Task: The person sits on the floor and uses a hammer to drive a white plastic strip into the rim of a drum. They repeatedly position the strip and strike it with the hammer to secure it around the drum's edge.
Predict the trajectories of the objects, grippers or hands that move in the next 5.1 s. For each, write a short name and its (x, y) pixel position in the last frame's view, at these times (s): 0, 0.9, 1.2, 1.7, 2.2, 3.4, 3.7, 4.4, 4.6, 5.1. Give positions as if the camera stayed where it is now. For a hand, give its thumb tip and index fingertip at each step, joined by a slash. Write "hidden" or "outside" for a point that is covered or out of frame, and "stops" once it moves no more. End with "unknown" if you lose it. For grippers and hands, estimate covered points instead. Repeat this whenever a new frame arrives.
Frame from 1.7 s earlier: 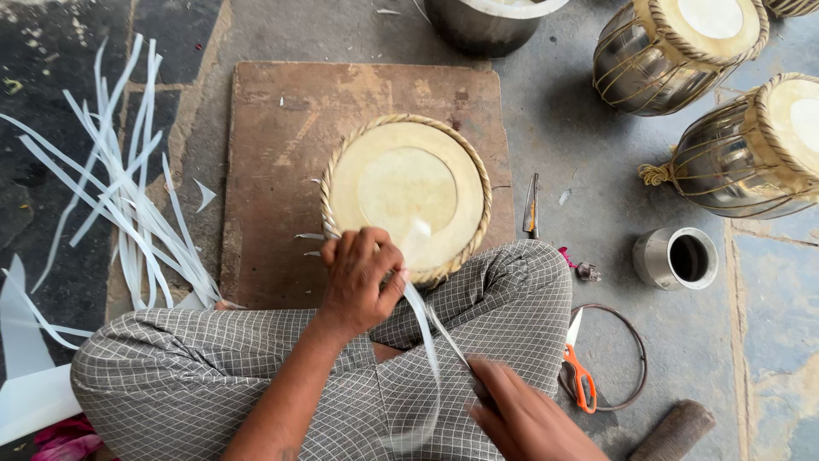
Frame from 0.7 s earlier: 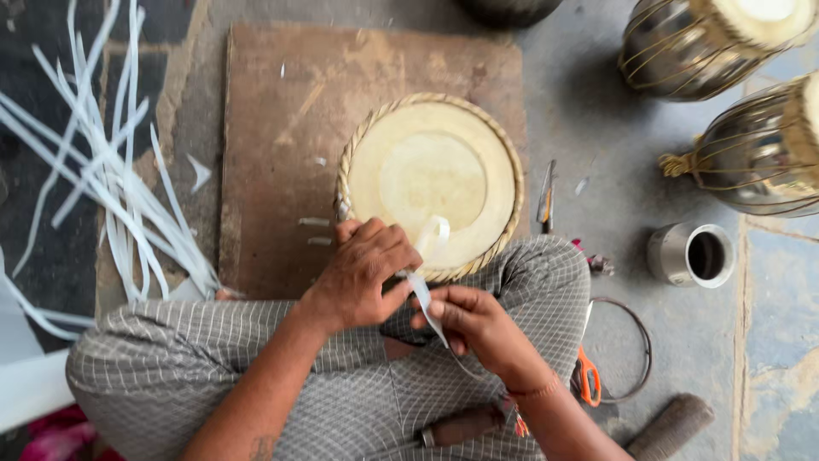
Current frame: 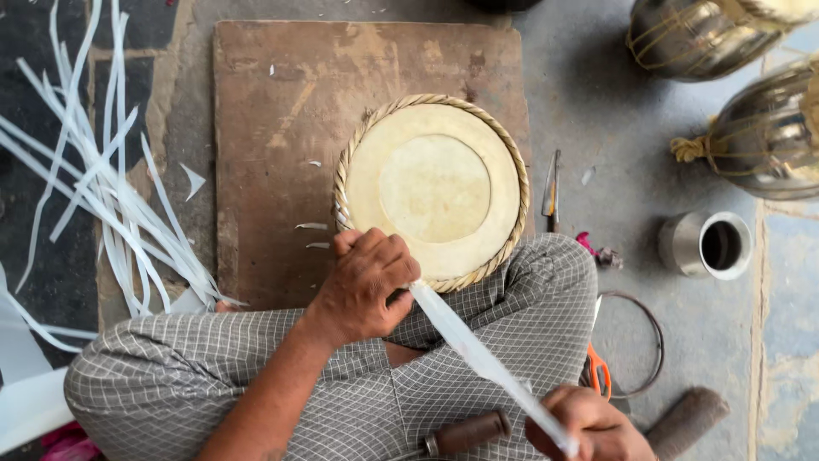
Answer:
steel tabla drum with cream head and braided rim: (433, 192) (437, 185) (420, 169) (395, 204) (382, 192) (386, 182) (385, 186) stops
awl with brown wooden handle: (461, 435) (461, 435) (461, 435) (489, 377) (477, 262) (481, 245) (480, 237) (477, 228) (455, 246) (431, 286)
white plastic strip: (484, 362) (467, 278) (533, 288) (396, 163) (538, 20) (400, 96) (397, 101) (390, 99) (393, 107) (372, 150)
white plastic strip: hidden (446, 317) (446, 317) (350, 88) (320, 111) hidden hidden hidden hidden hidden
left hand: (408, 291)/(412, 269) (409, 285)/(413, 269) (410, 266)/(404, 260) (372, 144)/(344, 163) (393, 167)/(384, 165) (454, 189)/(409, 150) (446, 181)/(402, 151) (436, 167)/(395, 149) (439, 176)/(400, 159) (435, 220)/(412, 207)
right hand: (576, 437)/(575, 459) (467, 313)/(455, 327) (506, 371)/(503, 346) (491, 412)/(492, 376) (479, 290)/(479, 239) (485, 269)/(474, 224) (473, 259)/(472, 207) (470, 250)/(476, 192) (466, 250)/(447, 215) (446, 279)/(423, 248)

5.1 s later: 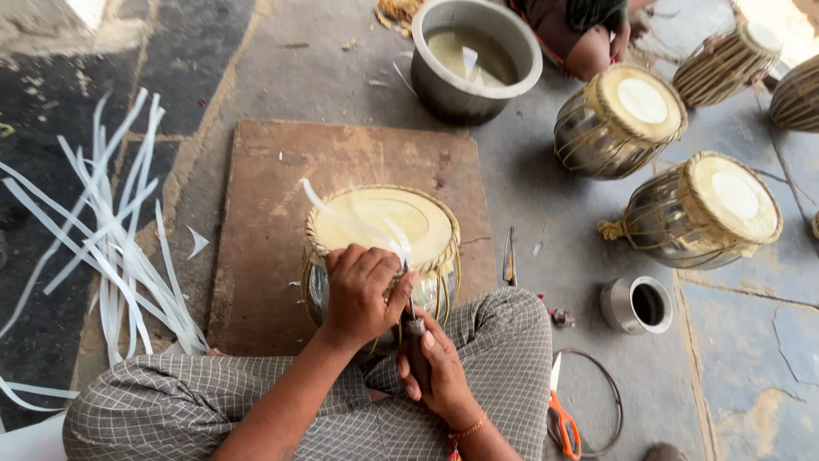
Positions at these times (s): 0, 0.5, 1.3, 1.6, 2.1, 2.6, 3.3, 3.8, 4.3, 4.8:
white plastic strip: (365, 224) (478, 262) (393, 211) (358, 245) (365, 243) (367, 252) (344, 179) (422, 341) (409, 291) (439, 335)
left hand: (419, 273)/(400, 265) (404, 274)/(409, 270) (406, 273)/(402, 258) (411, 277)/(406, 265) (399, 265)/(390, 258) (411, 274)/(402, 268) (402, 282)/(402, 264) (400, 291)/(391, 271) (403, 285)/(397, 281) (414, 295)/(398, 271)
right hand: (428, 331)/(406, 308) (428, 282)/(410, 294) (421, 265)/(419, 256) (418, 276)/(416, 244) (411, 361)/(421, 324) (402, 373)/(410, 330) (435, 362)/(439, 352) (440, 395)/(451, 374) (415, 326)/(435, 333) outside/(467, 428)

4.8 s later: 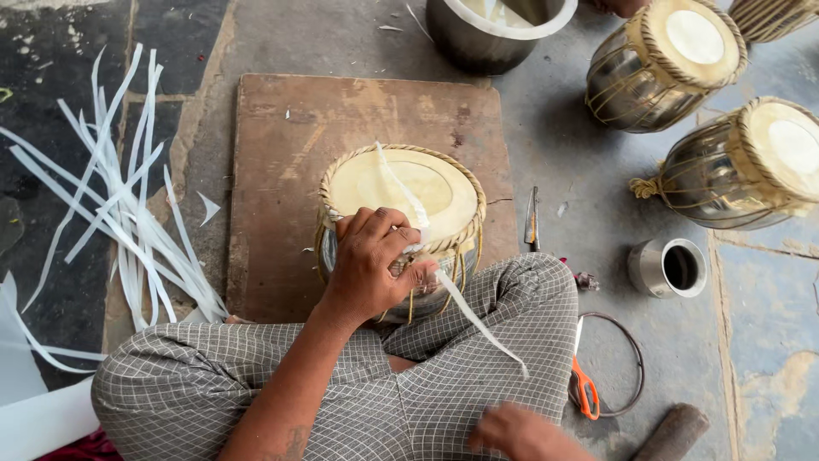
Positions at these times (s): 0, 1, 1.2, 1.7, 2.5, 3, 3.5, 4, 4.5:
awl with brown wooden handle: hidden (517, 319) (519, 308) (508, 243) (512, 300) (483, 314) (441, 323) (437, 341) (437, 341)
white plastic strip: (403, 190) (403, 190) (403, 190) (403, 190) (403, 190) (403, 190) (403, 190) (459, 325) (459, 249)
left hand: (431, 266)/(414, 241) (453, 274)/(416, 243) (454, 273)/(418, 241) (445, 259)/(420, 242) (446, 263)/(417, 242) (442, 262)/(415, 244) (435, 261)/(416, 251) (419, 259)/(425, 252) (405, 244)/(402, 237)
right hand: (472, 428)/(484, 396) (516, 347)/(516, 304) (532, 335)/(520, 295) (549, 282)/(502, 252) (517, 328)/(498, 272) (492, 324)/(483, 280) (430, 324)/(426, 337) (443, 277)/(430, 280) (493, 283)/(492, 286)

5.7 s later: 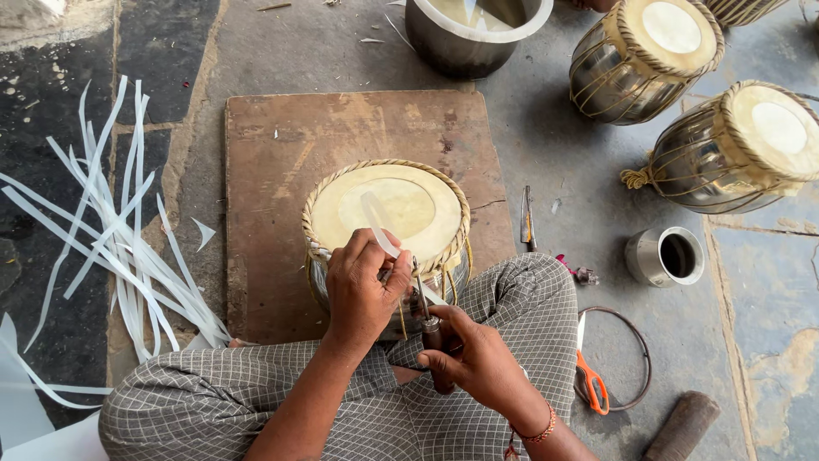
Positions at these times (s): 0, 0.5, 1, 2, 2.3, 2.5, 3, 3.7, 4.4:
steel tabla drum with cream head and braided rim: (388, 234) (387, 236) (389, 236) (395, 238) (393, 235) (393, 234) (401, 228) (406, 238) (374, 248)
awl with brown wooden handle: (434, 343) (436, 344) (433, 342) (479, 451) (479, 451) (479, 451) (479, 451) (470, 453) (576, 229)
white plastic strip: (435, 297) (435, 297) (435, 297) (435, 297) (450, 345) (440, 342) (445, 385) stops
white plastic strip: (379, 228) (376, 236) (380, 236) (410, 261) (411, 274) (444, 326) (438, 309) (480, 373) (480, 373)
left hand: (411, 256)/(397, 262) (408, 256)/(400, 253) (418, 261)/(407, 262) (411, 284)/(424, 254) (415, 283)/(404, 264) (416, 288)/(406, 263) (423, 295)/(413, 279) (425, 317)/(409, 308) (375, 302)/(371, 294)
right hand: (417, 357)/(428, 315) (410, 351)/(429, 319) (408, 352)/(425, 319) (454, 410)/(447, 403) (421, 307)/(436, 310) (462, 351)/(467, 351) (446, 305)/(452, 302) (481, 458)/(472, 418) (603, 236)/(629, 198)

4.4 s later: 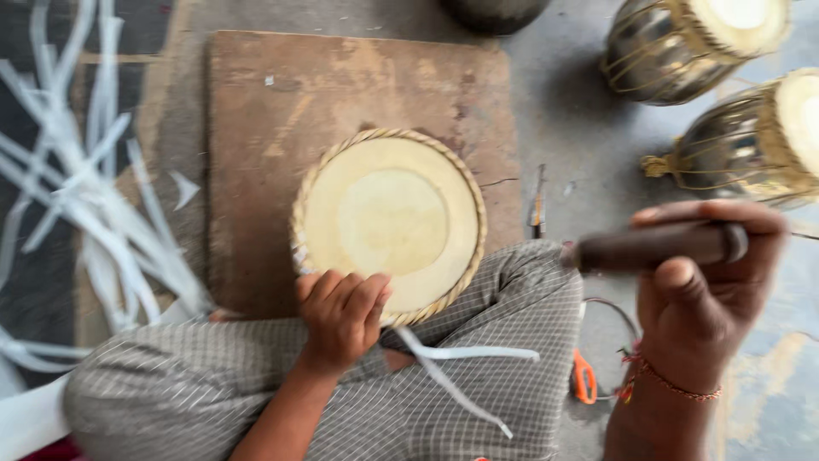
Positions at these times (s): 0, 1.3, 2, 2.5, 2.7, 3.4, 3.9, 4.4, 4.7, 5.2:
steel tabla drum with cream head and braided rim: (389, 225) (402, 214) (395, 210) (392, 216) (397, 211) (405, 208) stops
awl with brown wooden handle: (633, 250) (576, 136) (400, 200) (374, 209) (384, 228) (399, 235) stops
white plastic strip: (450, 387) (450, 387) (450, 387) (450, 387) (450, 387) (450, 387) (390, 375) (389, 385) (409, 377) (389, 370)
left hand: (386, 287)/(382, 277) (385, 268)/(387, 250) (381, 269)/(379, 244) (373, 263)/(372, 253) (372, 260)/(371, 252) (354, 300)/(350, 301) (364, 332)/(375, 344) (442, 403)/(432, 383) (434, 386)/(430, 379) (382, 329)/(385, 323)
right hand: (672, 270)/(707, 223) (625, 87)/(627, 65) (441, 164)/(445, 140) (383, 139)/(371, 157) (399, 151)/(386, 157) (429, 329)/(427, 328) (431, 389)/(427, 393) (434, 408)/(430, 390) (439, 382)/(440, 361) (395, 421)/(382, 389)

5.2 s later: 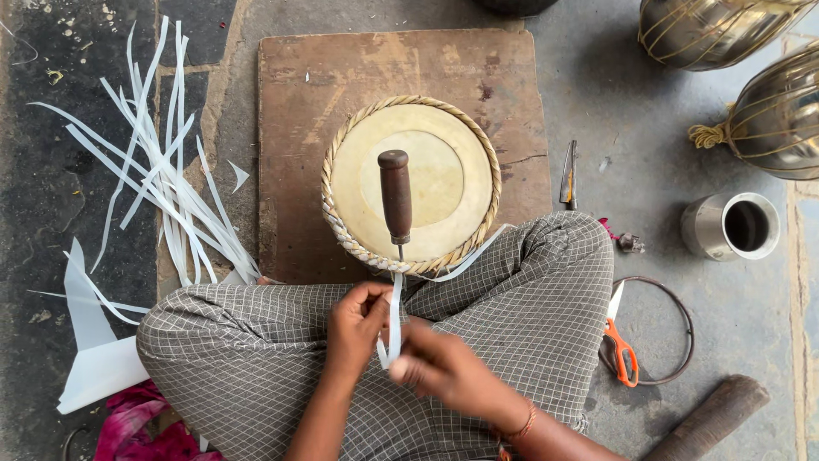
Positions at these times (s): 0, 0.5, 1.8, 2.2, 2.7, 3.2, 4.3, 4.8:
awl with brown wooden handle: (395, 202) (395, 202) (384, 224) (428, 200) (407, 181) (421, 384) (441, 378) (441, 378)
white plastic strip: (394, 327) (391, 329) (389, 306) (390, 302) (390, 302) (390, 302) (447, 239) (467, 211)
left hand: (392, 294)/(395, 290) (391, 293)/(395, 290) (411, 262)/(383, 217) (405, 284)/(397, 233) (404, 275)/(425, 261) (405, 269)/(420, 258) (409, 265)/(404, 254) (418, 266)/(407, 252)
right hand: (393, 363)/(386, 340) (380, 394)/(369, 379) (370, 224)/(375, 202) (424, 152)/(425, 133) (414, 150)/(398, 122) (432, 395)/(406, 369) (411, 272)/(414, 242) (414, 259)/(419, 241)

